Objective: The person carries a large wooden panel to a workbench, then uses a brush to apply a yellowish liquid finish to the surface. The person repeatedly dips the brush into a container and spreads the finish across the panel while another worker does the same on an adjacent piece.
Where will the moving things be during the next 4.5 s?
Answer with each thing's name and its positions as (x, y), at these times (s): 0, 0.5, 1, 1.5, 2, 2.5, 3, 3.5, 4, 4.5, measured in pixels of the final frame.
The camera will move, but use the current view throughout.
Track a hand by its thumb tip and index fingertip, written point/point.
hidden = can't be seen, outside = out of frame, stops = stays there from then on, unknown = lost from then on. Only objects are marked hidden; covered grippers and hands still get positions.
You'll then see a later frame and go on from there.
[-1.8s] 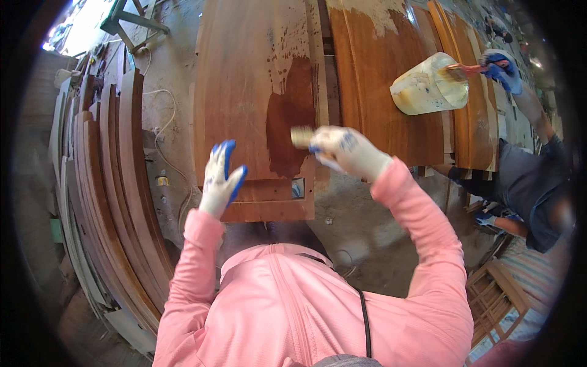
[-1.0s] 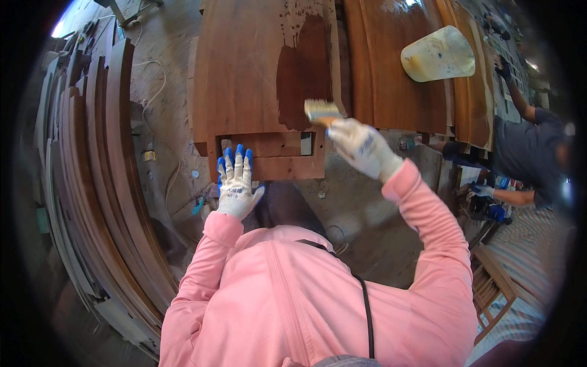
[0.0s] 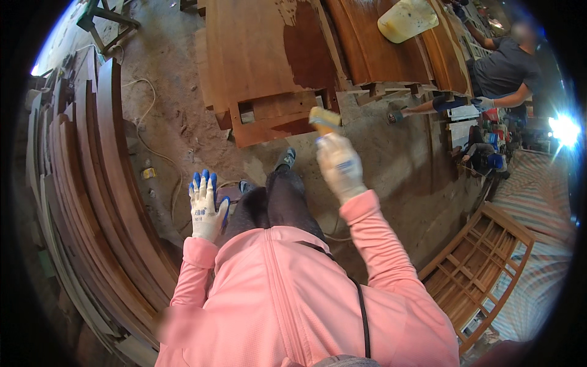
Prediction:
paintbrush with orange handle: (325, 124) (359, 125) (342, 130) (284, 135) (247, 152) (233, 168) (279, 155) (285, 148) (398, 111) (416, 7)
left hand: (225, 200)/(213, 173) (212, 206)/(201, 182) (231, 199)/(225, 177) (224, 209)/(216, 192) (223, 211)/(216, 194) (211, 211)/(208, 194) unknown
right hand: (319, 155)/(316, 147) (360, 134)/(363, 131) (332, 143)/(334, 138) (285, 140)/(283, 135) (267, 163)/(268, 156) (253, 192)/(253, 187) (284, 172)/(287, 168) (303, 162)/(306, 161) (412, 130)/(413, 130) (414, 6)/(413, 6)

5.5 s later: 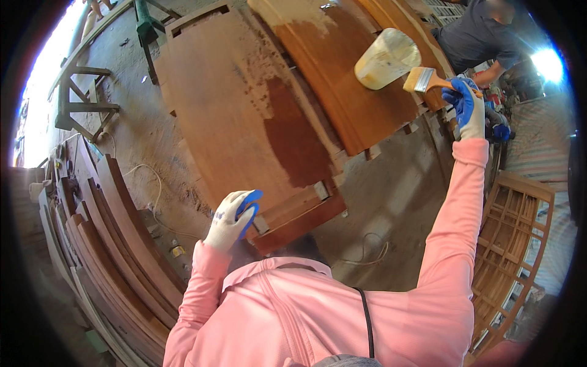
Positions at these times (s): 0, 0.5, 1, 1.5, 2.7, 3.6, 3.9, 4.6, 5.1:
paintbrush with orange handle: (430, 81) (236, 90) (225, 113) (213, 126) (264, 200) (259, 216) (275, 169) (343, 170) (354, 168)
left hand: (253, 211)/(254, 195) (204, 205)/(207, 188) (218, 204)/(216, 177) (209, 204)/(214, 181) (171, 185)/(184, 174) (160, 163)/(176, 160) (147, 122)/(162, 121) (160, 100)/(170, 97) (160, 100)/(165, 99)
right hand: (453, 80)/(451, 79) (240, 93)/(249, 91) (230, 121)/(239, 110) (219, 143)/(225, 139) (266, 208)/(272, 210) (237, 215)/(241, 221) (262, 179)/(264, 182) (349, 167)/(349, 173) (367, 156)/(368, 164)

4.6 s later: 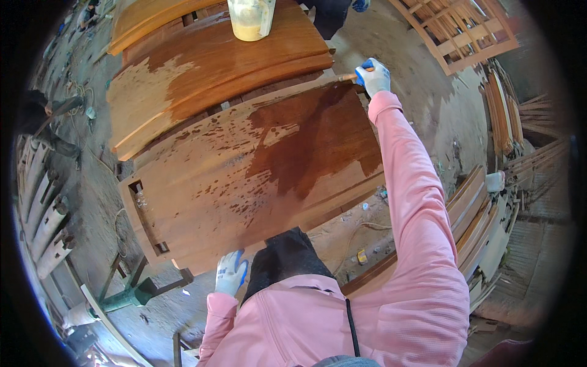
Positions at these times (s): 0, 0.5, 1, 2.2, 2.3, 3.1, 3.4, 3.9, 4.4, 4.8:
paintbrush with orange handle: (350, 77) (348, 68) (358, 64) (338, 55) (337, 56) (322, 68) (326, 62) (306, 71) (295, 72) (342, 70)
left hand: (246, 264)/(241, 253) (244, 265)/(241, 259) (245, 273)/(239, 267) (239, 171)/(208, 153) (239, 172)/(208, 153) (240, 174)/(209, 157) (242, 173)/(209, 157) (242, 167)/(212, 150) (244, 170)/(213, 153) (241, 172)/(211, 156)
right hand: (350, 71)/(353, 73) (339, 54)/(346, 55) (367, 48)/(369, 51) (330, 48)/(336, 50) (330, 50)/(336, 52) (323, 55)/(327, 55) (318, 53)/(326, 54) (298, 60)/(307, 63) (300, 63)/(303, 63) (354, 65)/(353, 62)

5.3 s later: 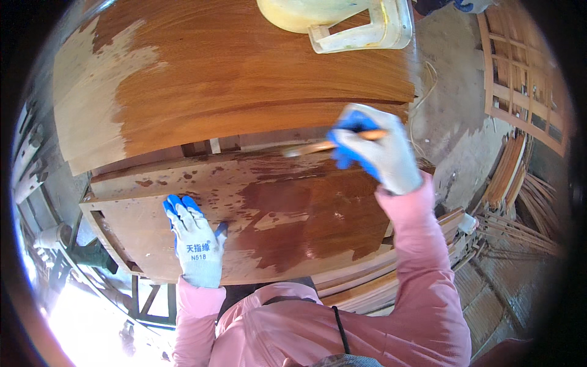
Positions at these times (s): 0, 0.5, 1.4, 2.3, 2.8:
paintbrush with orange handle: (317, 147) (303, 179) (381, 161) (177, 171) (160, 193)
left hand: (221, 228)/(183, 200) (225, 226)/(187, 198) (225, 210)/(189, 182) unknown
right hand: (339, 135)/(341, 140) (326, 199)/(326, 195) (386, 131)/(392, 143) (183, 142)/(193, 145) (158, 176)/(171, 171)

